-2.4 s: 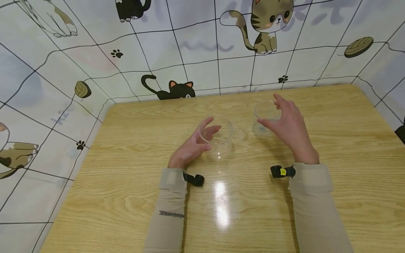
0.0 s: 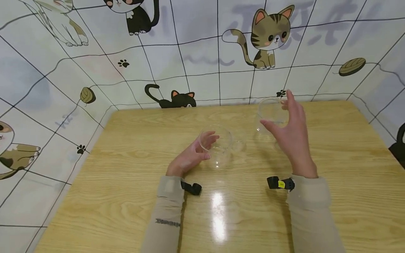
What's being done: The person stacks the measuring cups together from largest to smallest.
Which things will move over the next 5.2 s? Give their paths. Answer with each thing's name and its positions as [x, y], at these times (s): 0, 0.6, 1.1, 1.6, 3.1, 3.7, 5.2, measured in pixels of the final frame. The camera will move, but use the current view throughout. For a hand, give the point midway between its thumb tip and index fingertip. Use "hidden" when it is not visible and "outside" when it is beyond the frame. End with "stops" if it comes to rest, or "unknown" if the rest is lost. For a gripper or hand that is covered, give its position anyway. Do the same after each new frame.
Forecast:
medium clear measuring cup: [271, 117] [263, 122] [264, 122] [265, 121] [265, 120] [267, 119] [269, 119]

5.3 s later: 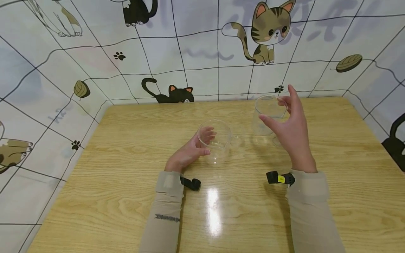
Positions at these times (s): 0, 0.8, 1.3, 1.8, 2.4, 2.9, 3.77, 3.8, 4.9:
medium clear measuring cup: [269, 115] [266, 113] [268, 114] [269, 114] [266, 113] [265, 113] [263, 113] [262, 113] [258, 113]
right hand: [279, 101] [276, 101] [277, 100] [278, 100] [275, 100] [273, 101] [270, 101] [269, 101] [264, 100]

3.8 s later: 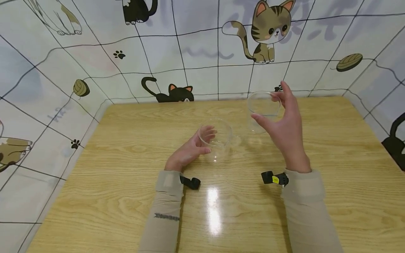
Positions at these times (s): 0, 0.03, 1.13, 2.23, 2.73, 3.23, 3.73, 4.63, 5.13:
medium clear measuring cup: [263, 112] [262, 112] [258, 112] [257, 112] [255, 112] [252, 112] [249, 112] [247, 113] [243, 114]
right hand: [270, 100] [269, 100] [264, 99] [262, 100] [261, 100] [259, 100] [257, 100] [254, 100] [251, 101]

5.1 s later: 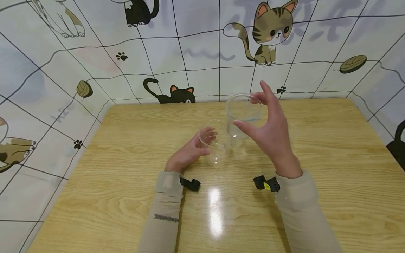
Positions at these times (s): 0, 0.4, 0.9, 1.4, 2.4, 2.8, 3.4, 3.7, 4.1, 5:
medium clear measuring cup: [243, 116] [234, 118] [233, 118] [231, 117] [227, 118] [226, 118] [224, 119] stops
right hand: [251, 103] [241, 107] [238, 109] [236, 110] [231, 112] [230, 113] [227, 115] stops

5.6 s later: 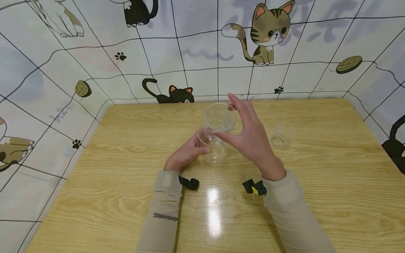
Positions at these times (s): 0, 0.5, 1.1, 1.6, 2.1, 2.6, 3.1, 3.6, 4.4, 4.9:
medium clear measuring cup: [220, 122] [219, 125] [218, 125] [217, 127] [216, 127] [216, 128] [216, 129] [216, 130] stops
right hand: [224, 116] [220, 117] [218, 120] [217, 120] [217, 121] [217, 122] [216, 123] [216, 123] stops

